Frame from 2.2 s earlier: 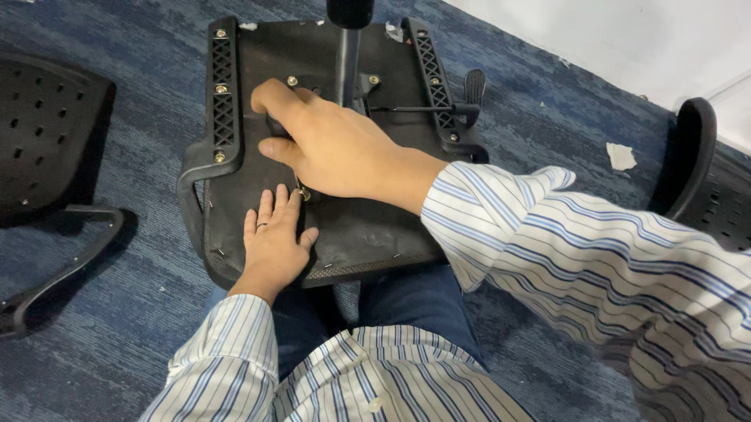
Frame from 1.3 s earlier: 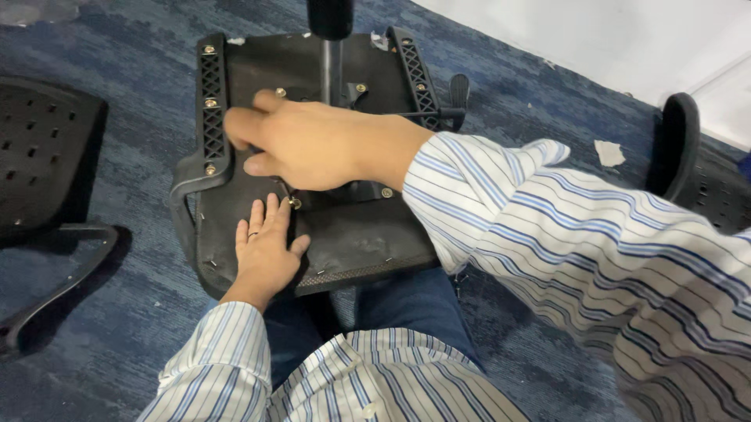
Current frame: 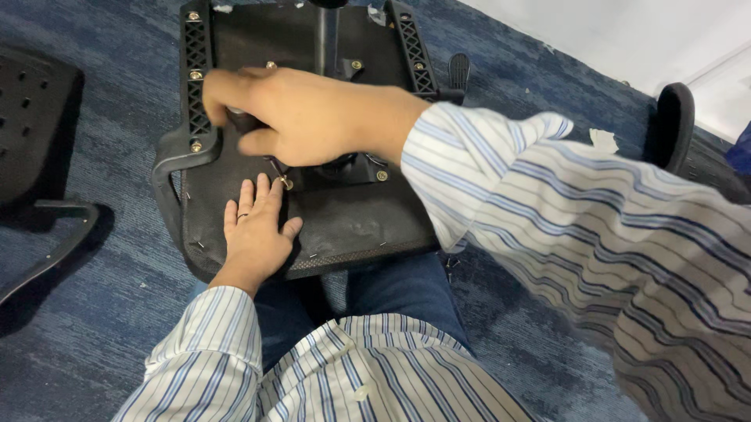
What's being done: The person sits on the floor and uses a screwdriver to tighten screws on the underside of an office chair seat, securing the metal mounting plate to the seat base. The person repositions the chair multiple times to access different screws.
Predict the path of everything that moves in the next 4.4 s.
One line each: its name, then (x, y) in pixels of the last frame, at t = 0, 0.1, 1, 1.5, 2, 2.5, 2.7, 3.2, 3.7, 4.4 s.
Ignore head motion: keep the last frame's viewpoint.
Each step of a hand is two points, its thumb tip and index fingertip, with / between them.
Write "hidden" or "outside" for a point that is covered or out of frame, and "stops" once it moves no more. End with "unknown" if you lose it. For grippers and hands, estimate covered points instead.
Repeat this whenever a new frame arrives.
red and black screwdriver: (250, 127) (247, 119) (258, 118) (289, 121) (343, 163) (357, 141) (358, 146) (355, 143) (287, 169) (292, 175)
brass screw: (287, 183) (288, 182) (288, 183) (288, 186) hidden hidden hidden (261, 197) (273, 208) (273, 210)
left hand: (298, 224)/(276, 179) (298, 224)/(276, 180) (299, 225)/(277, 181) (294, 216)/(274, 179) (278, 204)/(280, 193) (283, 199)/(269, 198) (287, 203)/(274, 200) (246, 189)/(246, 207) (259, 204)/(267, 215) (256, 206)/(264, 219)
right hand: (249, 145)/(223, 116) (247, 135)/(234, 106) (263, 125)/(223, 100) (287, 106)/(279, 78) (379, 120)/(385, 105) (413, 141)/(404, 146) (408, 152)/(397, 163) (377, 172)/(357, 158) (292, 191)/(301, 187) (300, 196)/(314, 193)

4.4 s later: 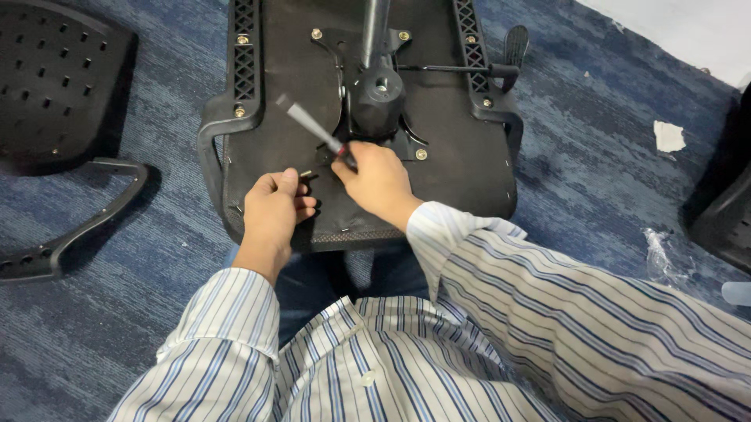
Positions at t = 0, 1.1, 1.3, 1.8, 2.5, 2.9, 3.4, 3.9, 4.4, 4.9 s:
red and black screwdriver: (329, 141) (379, 138) (377, 134) (385, 147) (522, 227) (547, 250) (529, 278) (536, 230) (484, 192) (460, 189)
brass screw: (306, 175) (337, 157) (341, 154) (408, 186) (491, 224) (510, 242) (497, 258) hidden hidden hidden
left hand: (290, 169)/(298, 183) (324, 152)/(339, 169) (330, 151)/(342, 174) (368, 162)/(384, 189) (483, 214)/(475, 239) (489, 231)/(483, 241) (459, 241)/(463, 240) (374, 191)/(375, 194) (356, 198)/(357, 198) (325, 201)/(322, 204)
right hand: (334, 163)/(348, 161) (350, 148)/(349, 153) (348, 158)/(348, 154) (377, 175)/(381, 170) (493, 235)/(485, 226) (521, 245)/(521, 248) (511, 267)/(512, 273) (522, 223)/(524, 228) (483, 210)/(482, 192) (466, 213)/(456, 187)

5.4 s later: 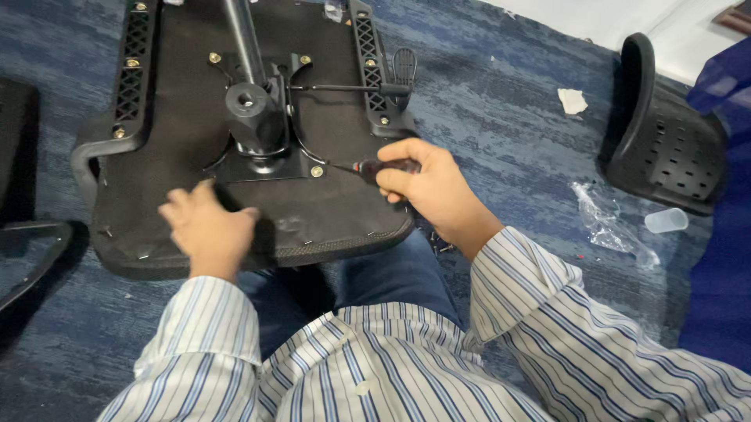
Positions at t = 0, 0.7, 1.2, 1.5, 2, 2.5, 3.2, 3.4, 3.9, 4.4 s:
red and black screwdriver: (373, 170) (347, 129) (323, 118) (307, 125) (293, 129) (308, 128) (305, 128) (298, 124) (299, 118) (306, 121)
brass screw: (317, 171) (317, 171) (317, 171) (308, 169) stops
left hand: (256, 213)/(205, 181) (309, 211)/(272, 167) (308, 210)/(272, 166) (307, 209)/(271, 166) (302, 211)/(288, 166) (320, 216)/(291, 168) (324, 223)/(291, 169) stops
right hand: (380, 178)/(378, 160) (345, 125)/(355, 96) (305, 108)/(332, 79) (305, 121)/(304, 93) (279, 115)/(283, 85) (285, 107)/(309, 65) (299, 118)/(293, 100) (295, 119)/(286, 91) (288, 106)/(281, 65) (289, 102)/(289, 95)

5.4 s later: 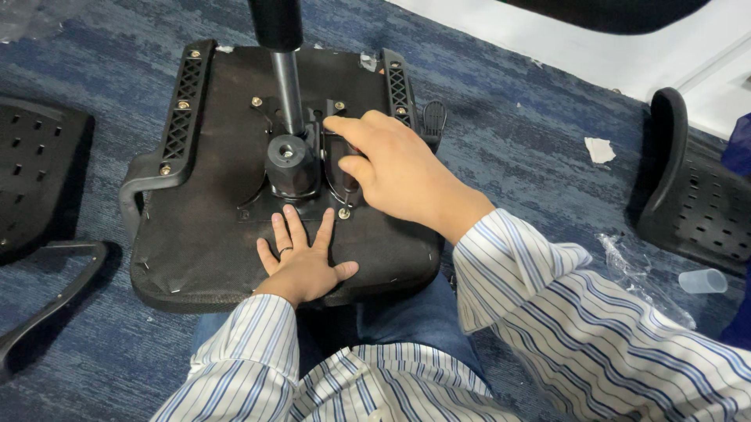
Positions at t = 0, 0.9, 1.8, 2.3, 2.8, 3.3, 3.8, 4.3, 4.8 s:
red and black screwdriver: (351, 173) (358, 178) (353, 178) (358, 175) (357, 171) (356, 167) (361, 172) (369, 170) (360, 174)
right hand: (343, 163)/(328, 119) (356, 175)/(351, 165) (344, 165)/(338, 149) (364, 169)/(348, 158) (346, 172)/(340, 156) (342, 173)/(336, 141) (350, 150)/(365, 128) (371, 144)/(392, 145) (355, 150)/(376, 146)

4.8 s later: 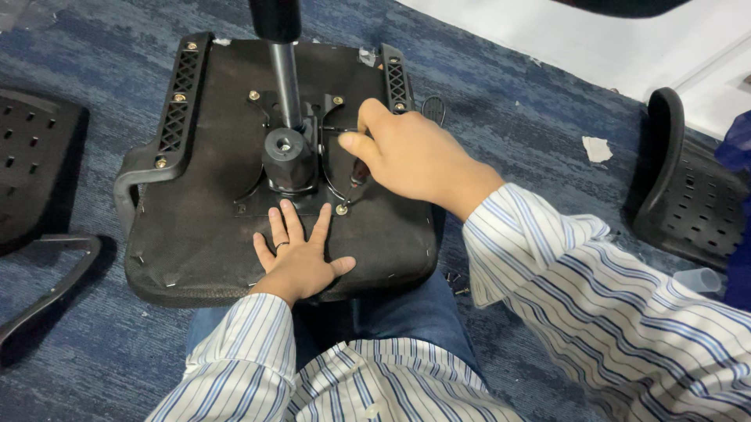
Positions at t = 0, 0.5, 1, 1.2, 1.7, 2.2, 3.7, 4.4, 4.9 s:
right hand: (356, 144)/(376, 141) (365, 161)/(376, 149) (362, 164)/(357, 151) (341, 161)/(346, 122) (361, 149)/(379, 130) (349, 152)/(368, 128) (365, 170)/(355, 143) (367, 142)/(382, 138) (364, 156)/(361, 144)

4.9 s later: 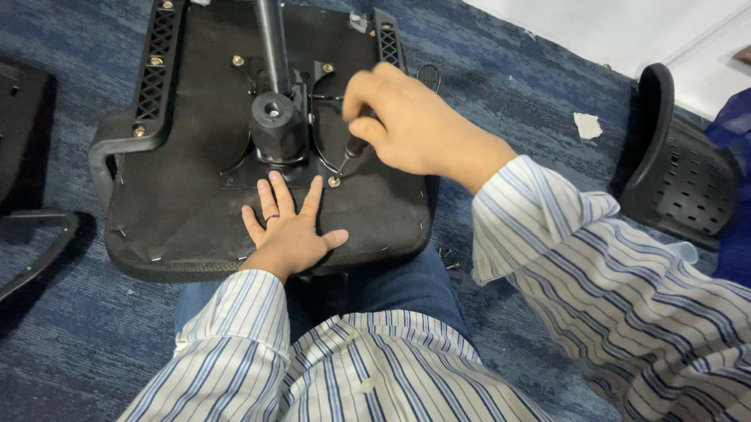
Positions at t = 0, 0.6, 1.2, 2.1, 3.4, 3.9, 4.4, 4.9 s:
red and black screwdriver: (357, 141) (352, 140) (355, 127) (355, 128) (355, 134) (350, 132) (334, 139) (344, 133)
left hand: (347, 236)/(317, 180) (347, 236)/(318, 178) (348, 234)/(317, 177) (347, 232)/(317, 177) (345, 234)/(314, 178) (340, 233)/(312, 178) (349, 153)/(330, 141) (355, 151)/(340, 129)
right hand: (354, 127)/(351, 114) (351, 146)/(347, 138) (342, 117)/(344, 84) (347, 111)/(359, 81) (362, 114)/(376, 101) (358, 133)/(342, 111) (333, 123)/(335, 104) (339, 121)/(322, 107)

